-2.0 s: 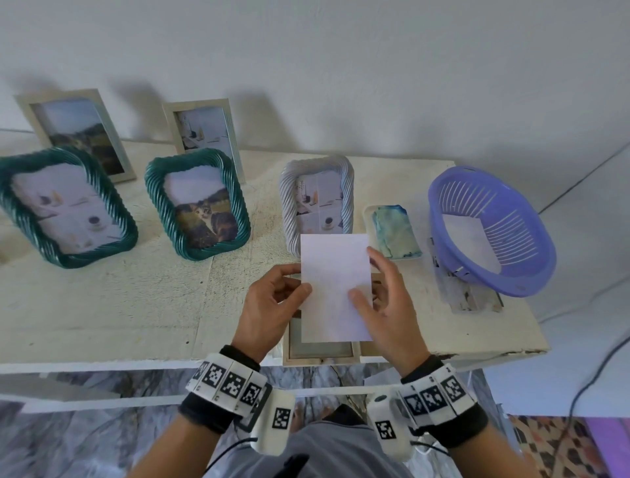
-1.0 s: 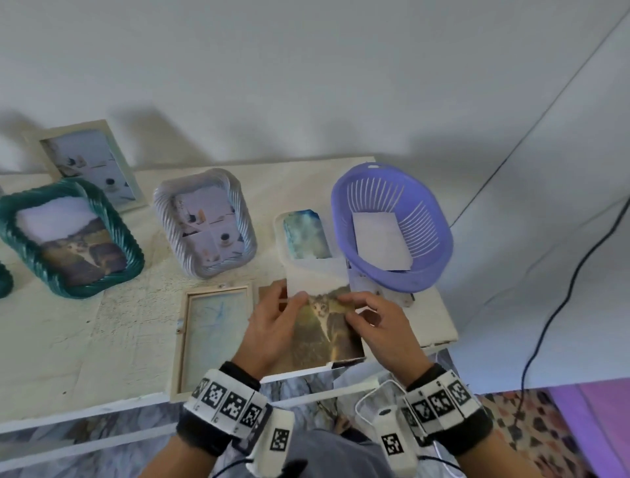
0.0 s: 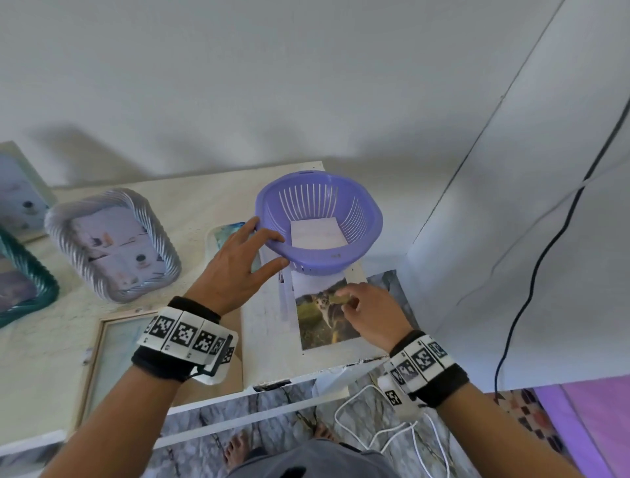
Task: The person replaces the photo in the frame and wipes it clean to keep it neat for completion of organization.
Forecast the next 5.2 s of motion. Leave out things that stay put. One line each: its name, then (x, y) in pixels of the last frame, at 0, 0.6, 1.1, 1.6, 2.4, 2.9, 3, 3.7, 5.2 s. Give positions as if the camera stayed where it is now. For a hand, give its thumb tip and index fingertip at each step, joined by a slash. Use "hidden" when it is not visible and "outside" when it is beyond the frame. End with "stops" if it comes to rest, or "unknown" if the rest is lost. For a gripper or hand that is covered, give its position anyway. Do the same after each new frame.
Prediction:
cat photo print with white back: (317, 235) (317, 235) (317, 235) (318, 257) (238, 210) (138, 299) (135, 322) (125, 368) (103, 375)
brown frame backing board: (212, 370) (212, 370) (212, 370) (212, 370) (212, 370) (212, 370) (212, 370) (212, 370) (134, 367)
purple plastic basket: (318, 221) (317, 233) (320, 242) (314, 244) (320, 239) stops
left hand: (286, 259)/(281, 242) (282, 289)/(279, 268) (286, 304)/(283, 276) (285, 298)/(282, 275) (201, 231)/(209, 216) (104, 307)/(115, 303) (99, 326)/(106, 322) (77, 377)/(92, 350) (78, 378)/(90, 348)
right hand: (345, 302)/(336, 294) (358, 298)/(355, 302) (329, 206)/(329, 195) (310, 237)/(308, 228) (235, 162)/(217, 151) (167, 298)/(161, 272) (158, 320)/(153, 305) (134, 361)/(133, 349) (114, 369)/(148, 348)

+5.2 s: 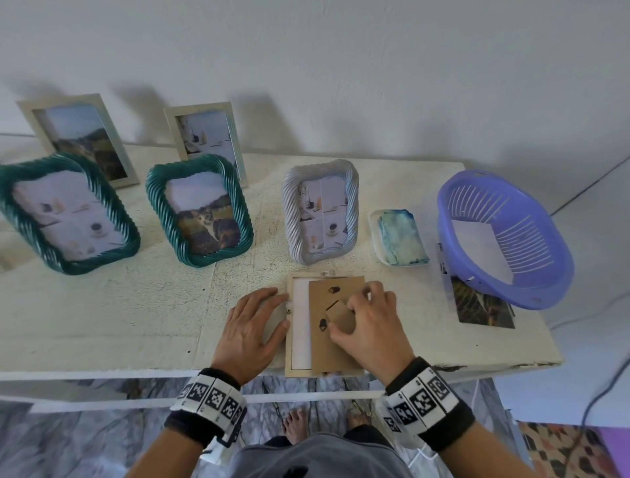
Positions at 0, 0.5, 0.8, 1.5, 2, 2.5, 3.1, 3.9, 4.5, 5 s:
brown frame backing board: (337, 323) (317, 322) (323, 323) stops
left hand: (285, 323)/(285, 299) (284, 322)/(284, 298) (284, 321)/(284, 298) (286, 324)/(284, 304) (285, 324)/(296, 311) (285, 323)/(288, 299) stops
right hand: (328, 322)/(348, 309) (313, 324)/(330, 317) (354, 319)/(346, 312) (344, 313)/(358, 309) (344, 313)/(356, 309) (338, 283)/(331, 259) (349, 301)/(323, 283) (330, 378)/(325, 309) (333, 367)/(328, 319) (332, 365)/(333, 333)

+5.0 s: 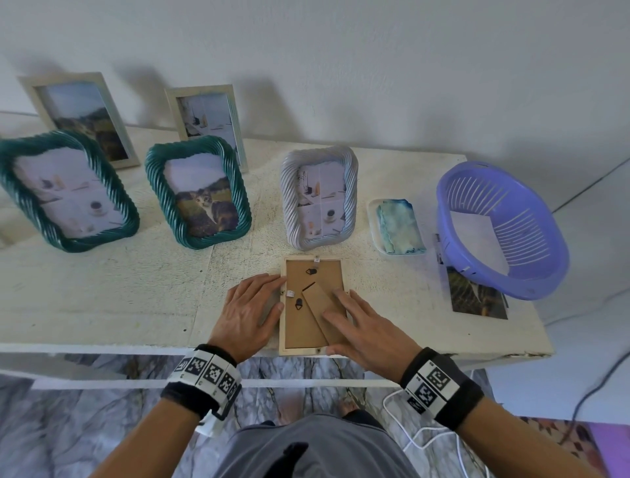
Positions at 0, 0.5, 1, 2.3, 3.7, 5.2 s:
cat photo print with white back: hidden hidden hidden hidden (322, 294) (308, 291)
light wooden picture frame: (315, 306) (315, 306) (315, 306) (315, 304) (325, 291) (308, 286)
blue-green wiping cloth: (399, 227) (399, 227) (399, 227) (399, 227) (394, 213) (311, 258)
left hand: (280, 304)/(283, 281) (278, 303)/(281, 280) (278, 303)/(281, 280) (288, 278)/(286, 261) (293, 251)/(284, 229) (276, 243)/(269, 216)
right hand: (324, 347)/(328, 317) (332, 347)/(328, 333) (330, 349)/(329, 336) (341, 306)/(336, 290) (389, 217)/(403, 215) (323, 281)/(319, 263)

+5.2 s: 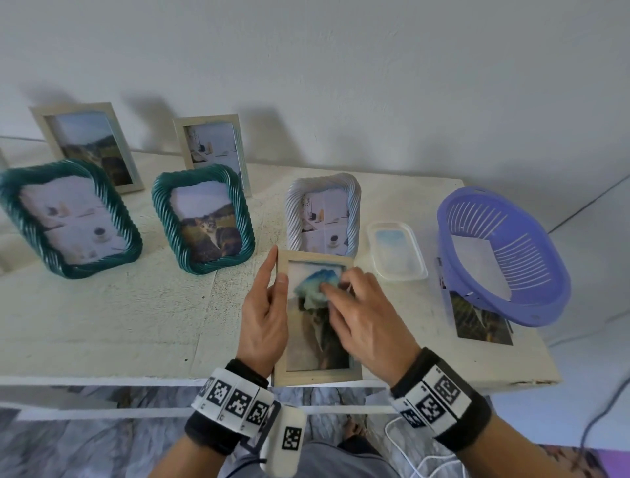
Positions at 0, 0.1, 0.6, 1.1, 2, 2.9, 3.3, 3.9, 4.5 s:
cat photo print with white back: (315, 320) (317, 319) (309, 317) (305, 318) (305, 308) (304, 295) (312, 302) (304, 298) (302, 306)
light wooden picture frame: (317, 318) (319, 318) (311, 314) (312, 315) (305, 311) (306, 296) (314, 299) (306, 300) (305, 307)
blue-green wiping cloth: (317, 286) (323, 276) (321, 283) (316, 298) (316, 338) (314, 300) (309, 281) (301, 316) (303, 317)
left hand: (283, 272)/(276, 245) (286, 273)/(276, 243) (274, 274)/(266, 244) (277, 275)/(270, 243) (268, 266)/(258, 242) (269, 256)/(256, 229) (274, 257)/(264, 232) (265, 255)/(256, 235) (264, 266)/(258, 243)
right hand: (330, 310)/(325, 292) (333, 293)/(331, 279) (327, 289)/(328, 283) (321, 301)/(320, 298) (328, 351)/(322, 342) (323, 307)/(316, 295) (325, 292)/(316, 280) (321, 326)/(309, 317) (319, 325)/(309, 318)

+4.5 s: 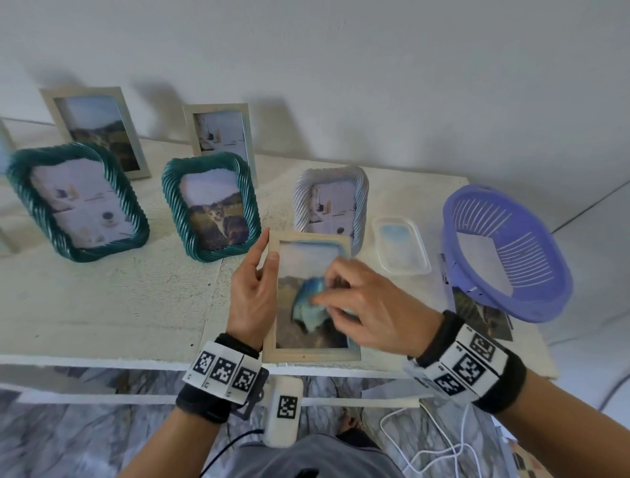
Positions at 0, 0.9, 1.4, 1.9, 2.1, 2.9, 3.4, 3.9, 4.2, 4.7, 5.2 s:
cat photo print with white back: (308, 294) (305, 300) (298, 291) (300, 295) (300, 295) (337, 267) (334, 267) (330, 266) (363, 270) (379, 138) (344, 89)
light wooden picture frame: (311, 296) (306, 300) (298, 292) (300, 296) (300, 296) (337, 267) (320, 262) (335, 269) (363, 270) (379, 137) (344, 89)
blue-green wiping cloth: (311, 304) (327, 293) (395, 250) (392, 246) (391, 243) (403, 245) stops
left hand: (272, 253)/(266, 231) (273, 254)/(267, 228) (263, 248)/(253, 221) (269, 255)/(259, 225) (266, 255)/(256, 226) (314, 229)/(298, 220) (338, 237)/(350, 252) (362, 252)/(322, 216) (301, 210)/(336, 238) (321, 52)/(356, 121) (316, 38)/(328, 67)
right hand: (326, 312)/(316, 305) (340, 299)/(326, 283) (399, 237)/(396, 236) (411, 244)/(401, 235) (401, 249)/(397, 235) (381, 252)/(360, 256) (329, 281)/(339, 240) (370, 263)/(349, 260) (417, 236)/(373, 259) (445, 105)/(406, 127) (381, 56)/(378, 82)

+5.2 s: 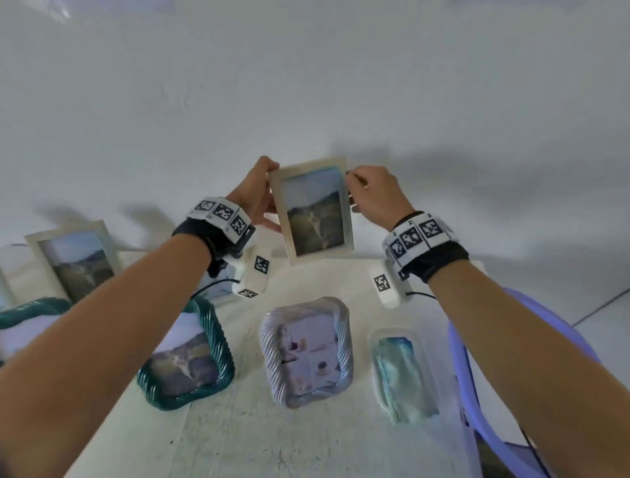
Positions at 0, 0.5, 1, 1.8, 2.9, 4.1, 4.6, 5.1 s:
cat photo print: outside outside outside outside (533, 477) outside outside outside
cat photo print with white back: (313, 211) (320, 250) stops
light wooden picture frame: (313, 211) (320, 250) stops
purple plastic basket: (527, 379) (527, 379) (527, 379) (527, 379) (565, 377) (584, 430) stops
left hand: (278, 168)/(296, 189) (300, 217)/(301, 229) (297, 220)/(302, 237) (284, 164)/(286, 162) (480, 405)/(472, 368) outside outside/(450, 455) outside/(443, 458)
right hand: (349, 176)/(352, 196) (348, 223)/(351, 237) (346, 232)/(350, 247) (397, 245)/(398, 230) outside/(599, 409) outside outside outside

